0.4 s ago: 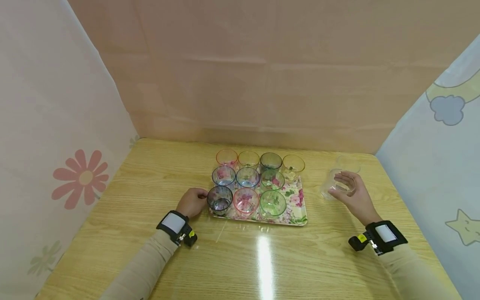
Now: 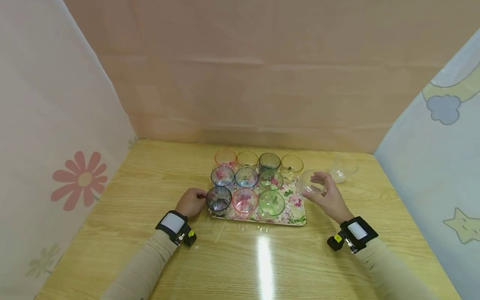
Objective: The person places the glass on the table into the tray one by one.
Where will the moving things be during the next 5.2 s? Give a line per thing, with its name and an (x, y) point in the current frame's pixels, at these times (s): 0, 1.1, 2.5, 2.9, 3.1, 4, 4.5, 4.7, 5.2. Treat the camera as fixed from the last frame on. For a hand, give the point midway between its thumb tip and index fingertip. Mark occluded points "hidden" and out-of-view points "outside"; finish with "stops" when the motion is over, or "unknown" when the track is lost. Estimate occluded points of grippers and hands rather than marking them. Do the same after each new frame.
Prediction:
clear glass cup: (311, 185) (294, 186) stops
right hand: (316, 183) (297, 185) (299, 184) (325, 171) (343, 159) (362, 161) (355, 164) (352, 165) (351, 165)

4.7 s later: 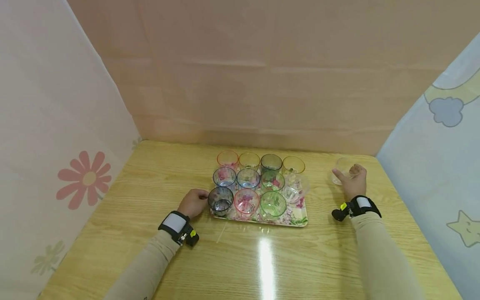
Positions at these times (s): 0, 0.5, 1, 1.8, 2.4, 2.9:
clear glass cup: (344, 171) (342, 170) (330, 180) (312, 204) (301, 210) (300, 210)
right hand: (353, 167) (352, 166) (339, 179) (316, 206) (304, 211) (302, 211)

